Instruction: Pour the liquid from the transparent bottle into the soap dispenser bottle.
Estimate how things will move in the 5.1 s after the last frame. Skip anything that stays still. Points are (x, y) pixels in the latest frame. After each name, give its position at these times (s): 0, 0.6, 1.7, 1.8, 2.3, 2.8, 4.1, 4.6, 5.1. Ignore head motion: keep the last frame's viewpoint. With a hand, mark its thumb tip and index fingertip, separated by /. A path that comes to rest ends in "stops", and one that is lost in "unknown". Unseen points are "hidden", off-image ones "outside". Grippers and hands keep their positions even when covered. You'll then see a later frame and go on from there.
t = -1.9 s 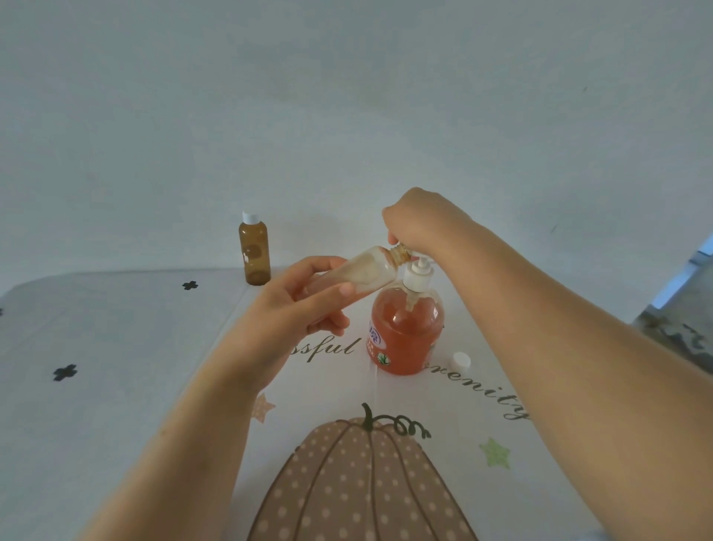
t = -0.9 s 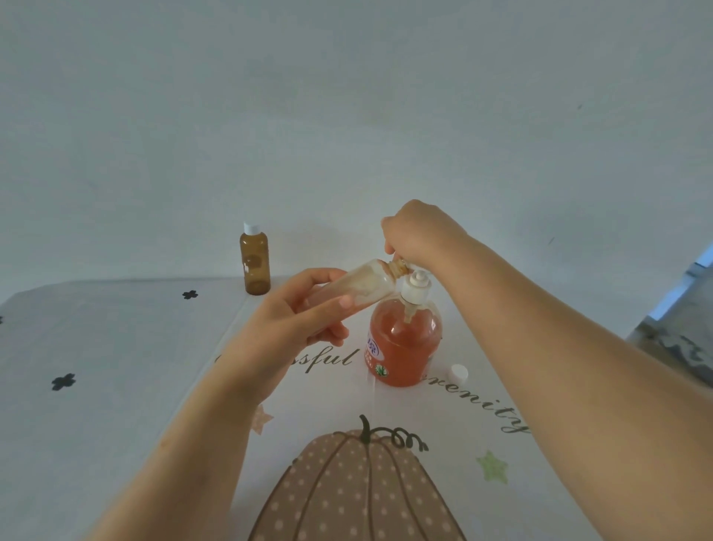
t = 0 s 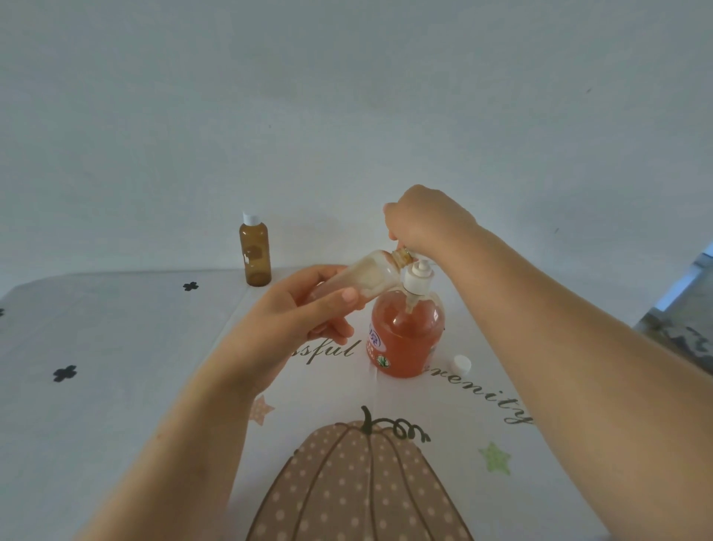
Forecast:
right hand: (402, 224)/(390, 238) (403, 240)/(388, 248) (397, 243)/(383, 252) (398, 242)/(385, 252) (399, 225)/(389, 241) (399, 239)/(389, 250) (399, 244)/(384, 251) (403, 236)/(388, 244) (395, 240)/(382, 252)

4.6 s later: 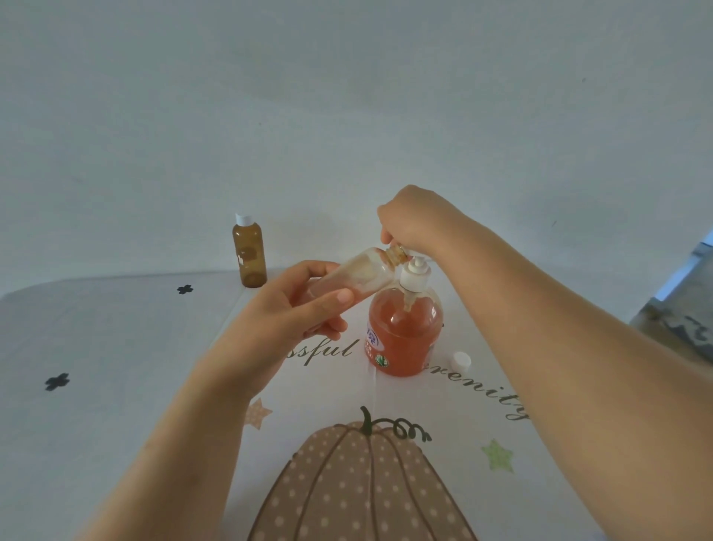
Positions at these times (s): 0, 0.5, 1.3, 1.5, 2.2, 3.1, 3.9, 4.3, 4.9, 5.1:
right hand: (399, 233)/(384, 241) (391, 237)/(378, 250) (394, 232)/(381, 246) (392, 237)/(379, 250) (395, 224)/(383, 240) (389, 218)/(386, 231) (383, 229)/(384, 246) (390, 221)/(384, 240) (388, 236)/(380, 249) (390, 228)/(383, 240)

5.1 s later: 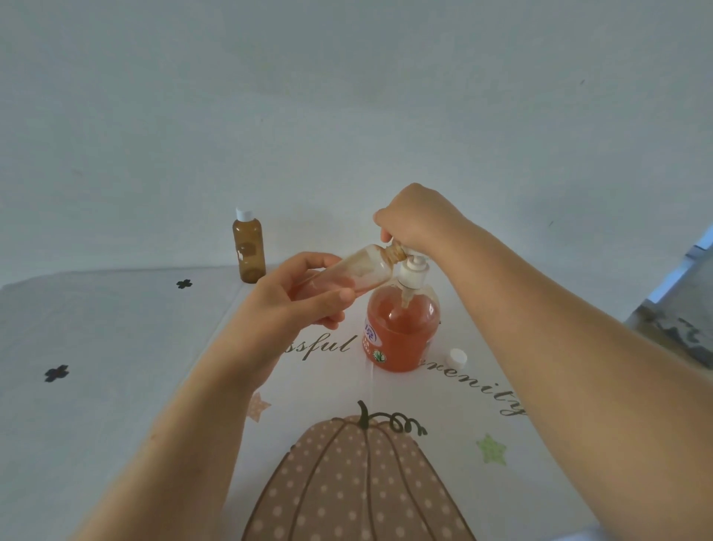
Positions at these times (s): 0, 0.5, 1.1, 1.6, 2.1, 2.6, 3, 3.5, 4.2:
left hand: (351, 299)/(349, 272) (349, 304)/(348, 276) (357, 297)/(352, 268) (348, 307)/(347, 282) (351, 296)/(348, 270) (344, 287)/(345, 280) (346, 277)/(345, 282) (339, 282)/(342, 290) (344, 286)/(347, 277)
right hand: (389, 225)/(382, 237) (385, 230)/(381, 246) (396, 222)/(388, 238) (396, 231)/(385, 247) (404, 229)/(391, 244) (395, 229)/(383, 248) (398, 223)/(388, 242) (394, 230)/(384, 248) (388, 218)/(385, 239)

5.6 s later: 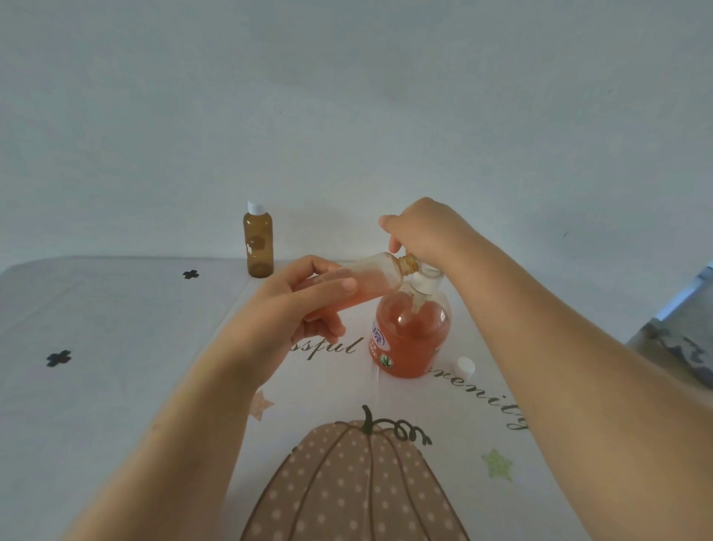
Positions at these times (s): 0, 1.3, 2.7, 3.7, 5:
left hand: (356, 287)/(349, 287) (359, 284)/(353, 278) (356, 289)/(352, 281) (355, 290)/(353, 280) (354, 288)/(356, 273)
right hand: (388, 220)/(391, 245) (404, 189)/(399, 223) (404, 207)/(394, 233) (413, 201)/(404, 233) (405, 183)/(400, 225)

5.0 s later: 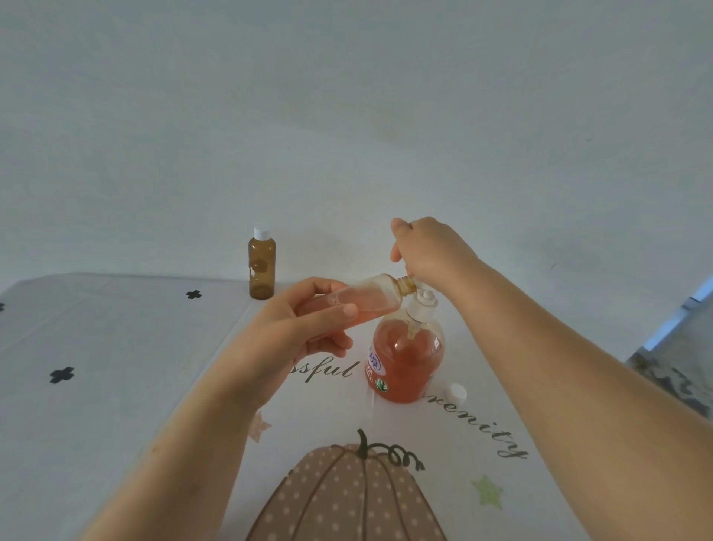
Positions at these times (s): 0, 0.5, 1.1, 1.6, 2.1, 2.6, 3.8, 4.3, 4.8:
right hand: (402, 217)/(397, 255) (399, 250)/(388, 277) (401, 235)/(393, 264) (407, 256)/(390, 269) (399, 231)/(393, 262) (401, 227)/(395, 256) (417, 242)/(405, 258) (416, 257)/(400, 268) (407, 237)/(399, 264)

